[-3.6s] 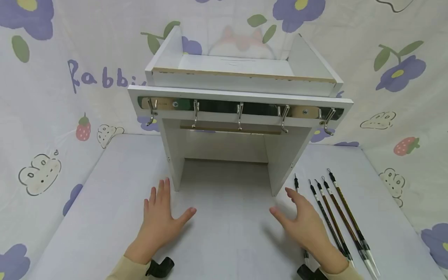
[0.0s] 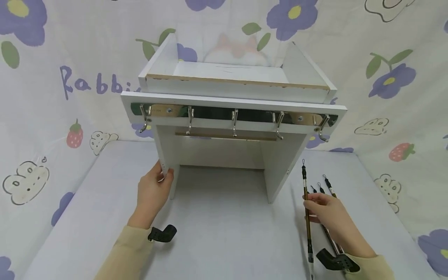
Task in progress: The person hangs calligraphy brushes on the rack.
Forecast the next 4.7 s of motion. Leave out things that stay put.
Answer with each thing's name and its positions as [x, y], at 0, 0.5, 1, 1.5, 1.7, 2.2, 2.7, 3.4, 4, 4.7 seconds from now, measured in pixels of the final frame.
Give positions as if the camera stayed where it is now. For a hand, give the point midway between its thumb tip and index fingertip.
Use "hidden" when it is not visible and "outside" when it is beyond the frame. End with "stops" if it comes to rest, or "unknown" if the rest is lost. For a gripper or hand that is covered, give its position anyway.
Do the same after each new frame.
brown calligraphy brush with black ends: [307, 216] [313, 203] [319, 197] [318, 192] [317, 192] [316, 193] [315, 194] [310, 188] [299, 176] [298, 175]
right hand: [300, 193] [307, 188] [314, 187] [312, 186] [312, 186] [311, 186] [310, 184] [304, 183] [295, 176] [294, 174]

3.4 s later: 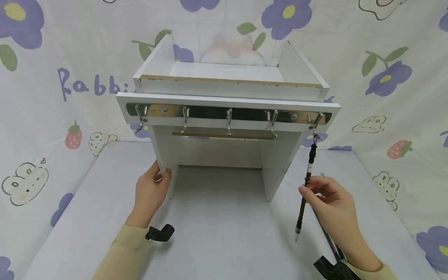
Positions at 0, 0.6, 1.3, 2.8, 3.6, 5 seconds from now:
brown calligraphy brush with black ends: [307, 187] [296, 175] stops
right hand: [300, 181] [291, 174] [290, 172] [321, 191] [339, 197] [335, 206]

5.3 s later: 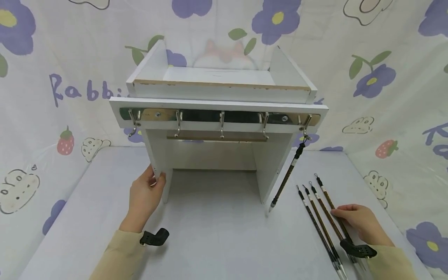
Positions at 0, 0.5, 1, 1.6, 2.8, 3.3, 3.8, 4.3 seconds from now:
golden-brown calligraphy brush with black ends: [337, 217] [339, 217] [349, 205] [346, 191] [329, 180] [314, 182] [299, 186] [287, 189]
right hand: [327, 206] [328, 205] [337, 193] [336, 183] [320, 182] [308, 184] [296, 187] [286, 190]

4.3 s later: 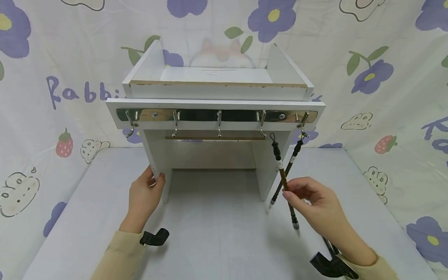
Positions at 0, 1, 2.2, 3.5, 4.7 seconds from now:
golden-brown calligraphy brush with black ends: [286, 187] [280, 188] [264, 179] [251, 173] [251, 173]
right hand: [285, 187] [279, 187] [263, 184] [257, 179] [297, 195]

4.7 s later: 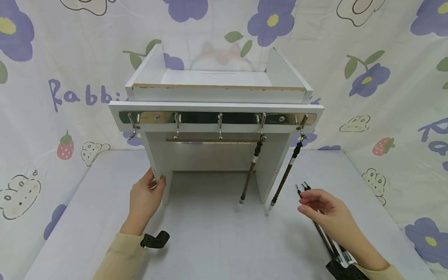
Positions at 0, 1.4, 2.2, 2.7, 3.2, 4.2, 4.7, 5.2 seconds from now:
reddish-brown calligraphy brush with black ends: [326, 220] [326, 220] [326, 220] [326, 220] [327, 219] [334, 206] [330, 199] [329, 187]
right hand: [296, 196] [322, 198] [318, 203] [317, 205] [317, 206] [325, 189] [322, 185] [321, 179]

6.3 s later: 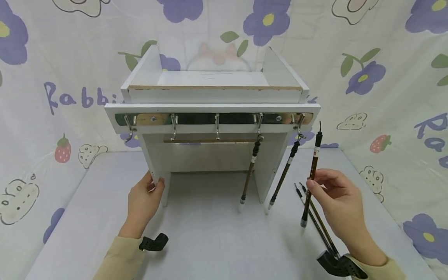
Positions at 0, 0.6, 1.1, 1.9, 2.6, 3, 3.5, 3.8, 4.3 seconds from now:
reddish-brown calligraphy brush with black ends: [311, 180] [284, 183] [266, 185] [244, 184] [242, 184] [232, 185] [220, 179] [218, 178] [216, 176]
right hand: [307, 177] [282, 181] [265, 182] [244, 180] [242, 180] [233, 182] [223, 180] [221, 179] [221, 178]

